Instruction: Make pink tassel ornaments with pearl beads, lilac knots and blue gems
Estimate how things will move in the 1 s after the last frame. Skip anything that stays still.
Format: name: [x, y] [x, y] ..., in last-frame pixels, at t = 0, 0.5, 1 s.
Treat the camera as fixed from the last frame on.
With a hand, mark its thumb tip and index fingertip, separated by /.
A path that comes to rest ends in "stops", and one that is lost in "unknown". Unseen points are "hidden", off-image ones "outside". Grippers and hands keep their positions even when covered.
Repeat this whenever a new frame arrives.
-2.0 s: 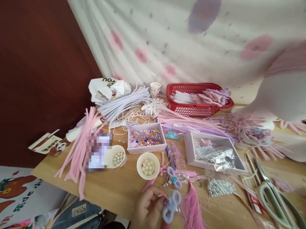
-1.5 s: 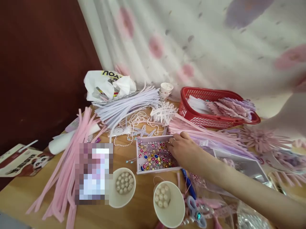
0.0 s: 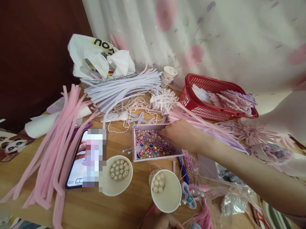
left hand: [91, 92]/[90, 108] [92, 92]/[97, 109] [86, 80]/[90, 105]
right hand: [168, 135]/[168, 140] [163, 132]/[165, 137] [159, 135]/[161, 139]

